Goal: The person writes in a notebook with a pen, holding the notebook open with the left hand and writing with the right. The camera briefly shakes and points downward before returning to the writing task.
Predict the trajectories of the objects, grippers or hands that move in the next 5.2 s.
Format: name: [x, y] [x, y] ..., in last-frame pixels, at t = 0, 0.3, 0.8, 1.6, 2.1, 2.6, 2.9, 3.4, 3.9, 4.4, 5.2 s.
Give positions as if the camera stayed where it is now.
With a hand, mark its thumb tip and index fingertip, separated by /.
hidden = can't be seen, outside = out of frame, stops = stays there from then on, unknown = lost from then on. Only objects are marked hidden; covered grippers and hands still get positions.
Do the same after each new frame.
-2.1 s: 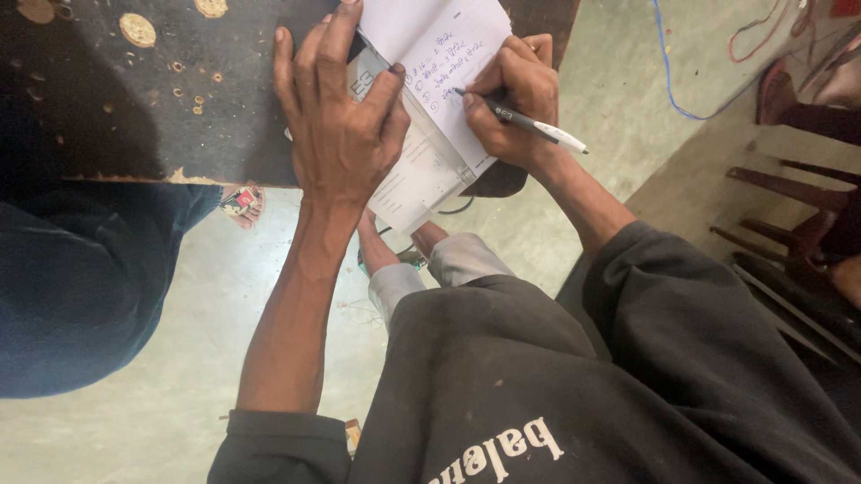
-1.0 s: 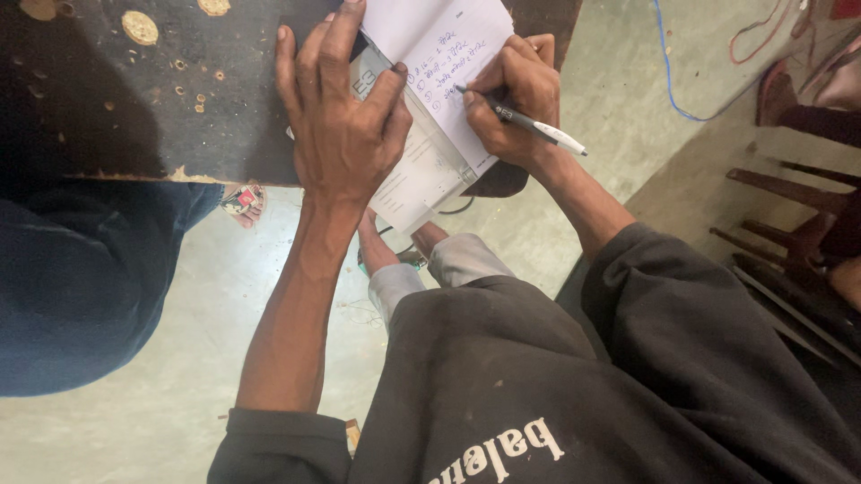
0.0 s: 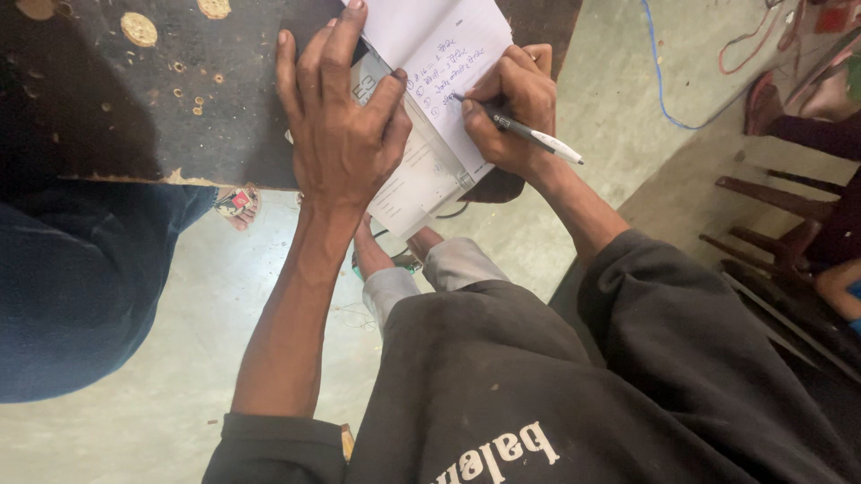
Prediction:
black and white pen: [519, 129] [528, 126] [527, 125] [529, 123] [530, 121] [536, 120] [534, 120] [535, 119] [535, 116] [536, 117] [547, 112]
right hand: [474, 107]/[484, 101] [483, 100]/[494, 96] [479, 104]/[492, 98] [485, 103]/[495, 100] [483, 97]/[493, 96] [493, 93]/[501, 93] [490, 93]/[501, 94] [490, 93]/[500, 92] [489, 90]/[499, 89] [490, 96]/[499, 92] [500, 84]/[512, 83]

